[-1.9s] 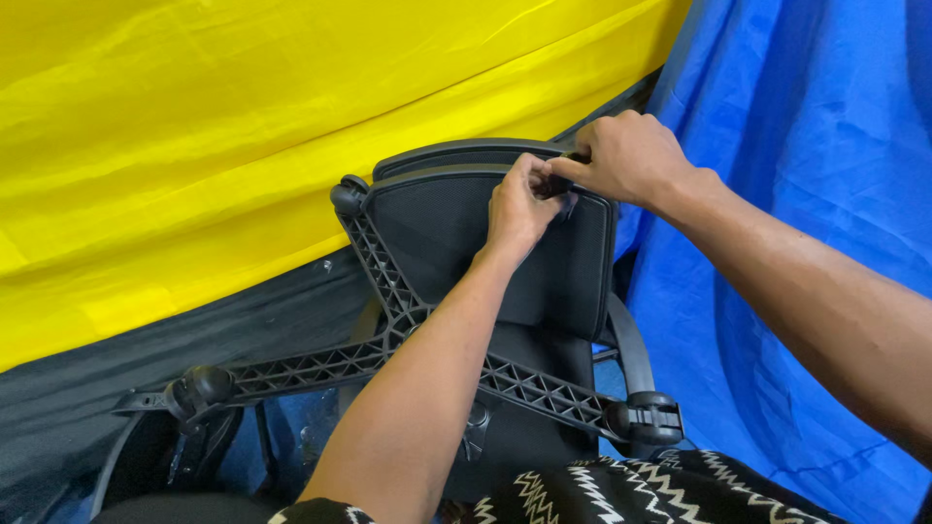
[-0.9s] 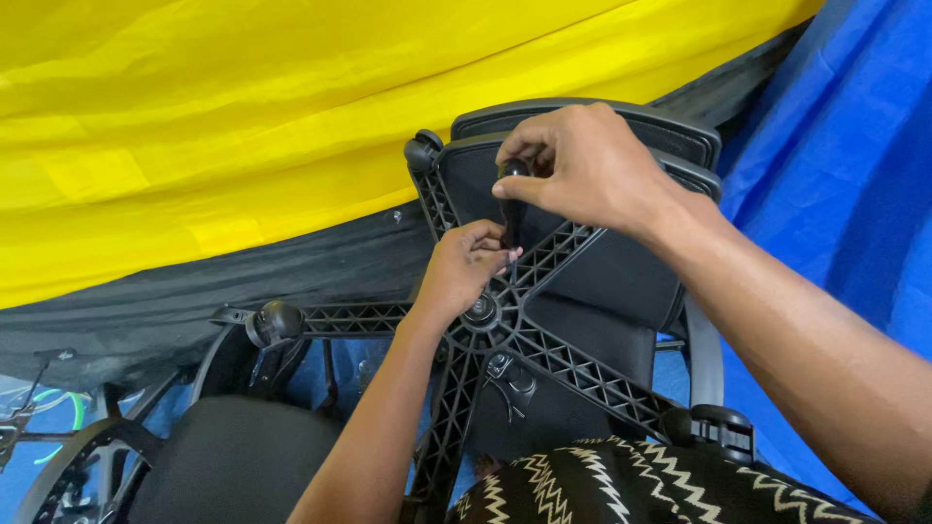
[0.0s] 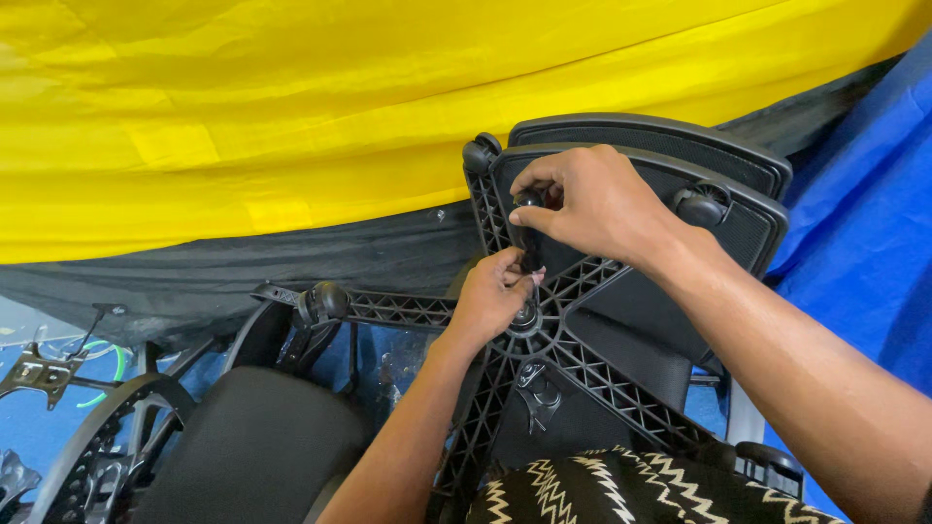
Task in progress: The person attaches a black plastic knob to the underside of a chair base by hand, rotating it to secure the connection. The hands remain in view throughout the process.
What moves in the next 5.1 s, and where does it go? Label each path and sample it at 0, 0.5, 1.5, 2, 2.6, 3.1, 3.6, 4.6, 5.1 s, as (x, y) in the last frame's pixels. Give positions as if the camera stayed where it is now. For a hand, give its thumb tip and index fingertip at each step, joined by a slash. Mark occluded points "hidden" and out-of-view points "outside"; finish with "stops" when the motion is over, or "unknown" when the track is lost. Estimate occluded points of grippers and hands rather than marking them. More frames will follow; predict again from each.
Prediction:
black-handled screwdriver: (530, 242) (534, 237) (535, 248) (541, 227) (505, 218) (504, 232) (505, 244) (506, 241) (512, 247)
left hand: (535, 279)/(535, 269) (544, 282)/(526, 286) (548, 269)/(537, 248) (554, 260)/(543, 229) (509, 257)/(511, 241) (509, 264)/(510, 250) (510, 275)/(511, 265) (514, 271)/(510, 264) (524, 274)/(516, 251)
right hand: (520, 221)/(522, 191) (524, 213)/(530, 189) (533, 253)/(544, 227) (553, 215)/(542, 192) (505, 195)/(490, 166) (508, 212)/(493, 189) (510, 228)/(494, 208) (507, 218)/(495, 198) (513, 224)/(509, 209)

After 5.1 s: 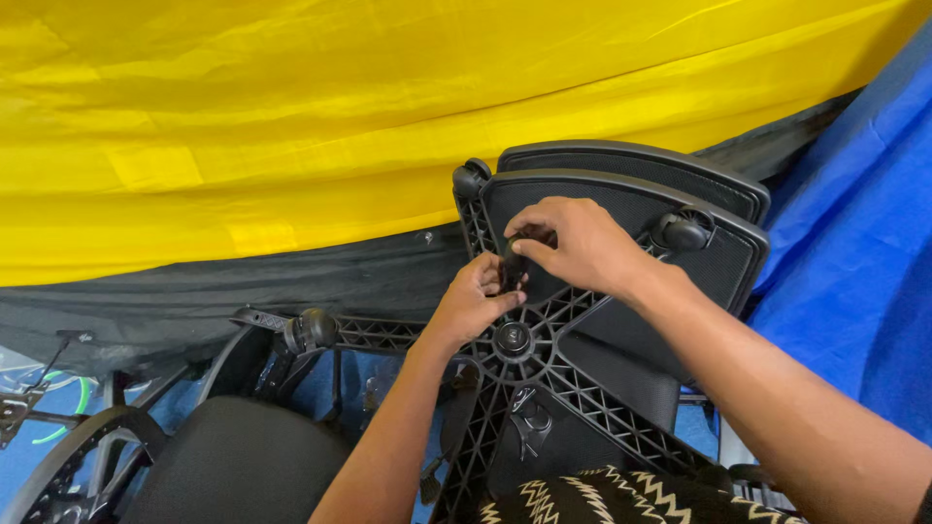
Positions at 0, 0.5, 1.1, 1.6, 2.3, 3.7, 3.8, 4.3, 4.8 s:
black-handled screwdriver: (513, 268) (517, 252) (516, 242) (507, 241) stops
left hand: (524, 293)/(516, 270) (525, 276)/(515, 259) (531, 263)/(515, 245) (524, 254)/(514, 234) (528, 255)/(512, 237) (516, 242)/(509, 222) (521, 247)/(506, 223) (516, 257)/(516, 242) (513, 262)/(515, 237)
right hand: (515, 248)/(510, 232) (514, 240)/(511, 222) (508, 232)/(519, 220) (513, 223)/(505, 210) (513, 228)/(542, 229) (514, 224)/(503, 206) (507, 224)/(510, 211) (514, 231)/(502, 211) (508, 248)/(500, 225)

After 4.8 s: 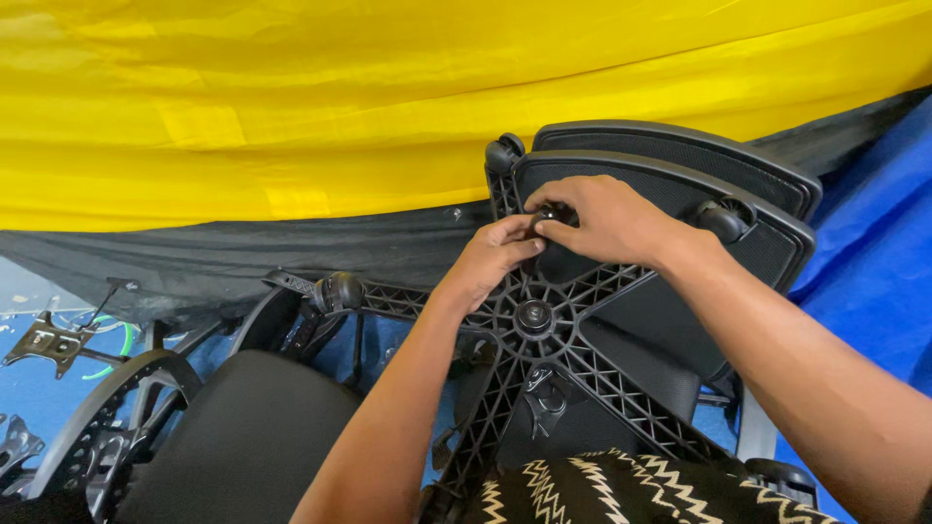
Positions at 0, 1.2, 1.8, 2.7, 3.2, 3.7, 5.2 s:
left hand: (541, 248)/(546, 225) (538, 239)/(532, 228) (544, 243)/(537, 225) (550, 256)/(533, 238) (542, 244)/(526, 233) (545, 234)/(527, 221) (549, 236)/(529, 211)
right hand: (539, 231)/(533, 208) (544, 226)/(532, 209) (537, 216)/(536, 201) (531, 211)/(555, 204) (529, 211)/(556, 204) (524, 200)/(550, 200) (520, 200)/(536, 200)

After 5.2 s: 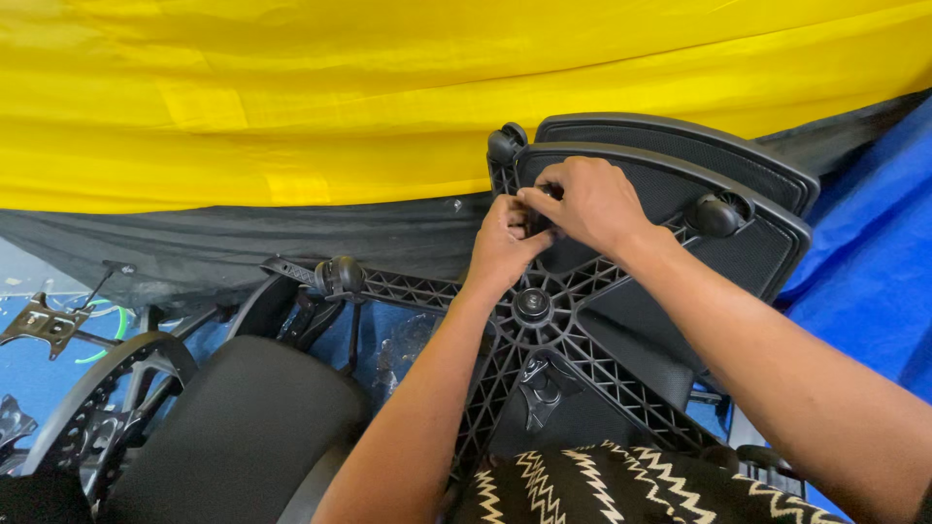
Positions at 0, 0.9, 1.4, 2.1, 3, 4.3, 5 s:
black-handled screwdriver: (536, 217) (538, 214) (541, 224) (536, 221) (555, 223) (571, 229) (579, 228)
left hand: (556, 234)/(537, 209) (550, 235)/(545, 215) (548, 247)/(538, 221) (554, 240)/(539, 221) (555, 246)/(559, 238) (560, 236)/(565, 224) (579, 249)/(571, 231)
right hand: (530, 197)/(545, 197) (544, 207)/(536, 185) (535, 210)/(547, 200) (534, 202)/(555, 206) (550, 208)/(536, 199) (567, 208)/(572, 198) (573, 205)/(582, 192)

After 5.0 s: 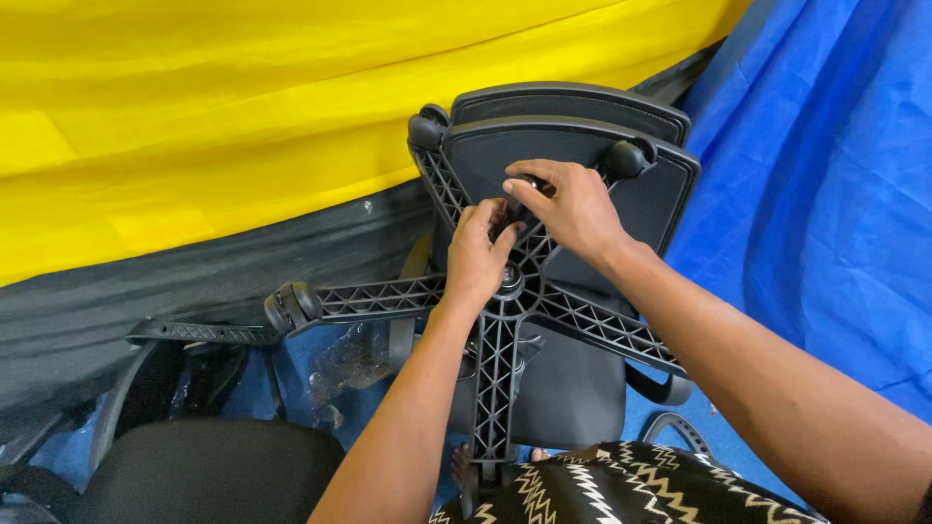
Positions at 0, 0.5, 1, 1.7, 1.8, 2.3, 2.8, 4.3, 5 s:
black-handled screwdriver: (517, 208) (509, 210) (500, 216) (490, 211) (493, 207) (448, 241) (409, 291) (350, 265) (345, 260)
left hand: (520, 228)/(507, 212) (510, 228)/(501, 211) (500, 239)/(495, 230) (498, 234)/(483, 214) (501, 230)/(483, 208) (432, 267)/(423, 240) (389, 310)/(381, 287) (358, 287)/(336, 266) (358, 273)/(332, 249)
right hand: (511, 186)/(513, 170) (513, 197)/(519, 186) (504, 211)/(487, 181) (477, 191)/(512, 191) (485, 188)/(516, 188) (475, 241)/(470, 218) (437, 299)/(425, 265) (350, 263)/(368, 238) (364, 259)/(338, 245)

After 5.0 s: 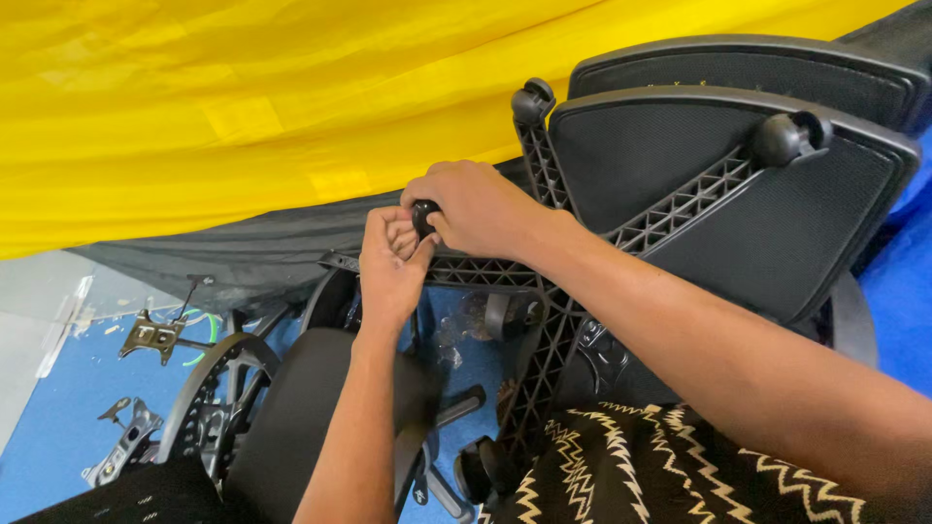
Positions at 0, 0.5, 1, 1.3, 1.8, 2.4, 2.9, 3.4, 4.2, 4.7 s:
left hand: (437, 235)/(416, 212) (432, 231)/(409, 213) (437, 235)/(412, 209) (432, 233)/(409, 210) (430, 225)/(400, 211) (434, 220)/(407, 212) (432, 225)/(396, 206) (434, 230)/(407, 214) (431, 241)/(418, 216) (440, 246)/(420, 223)
right hand: (432, 225)/(416, 209) (431, 227)/(418, 191) (419, 229)/(398, 194) (416, 221)/(432, 200) (422, 204)/(414, 189) (422, 204)/(413, 188) (420, 211)/(424, 190) (419, 217)/(444, 201) (419, 219)/(420, 198) (425, 222)/(431, 208)

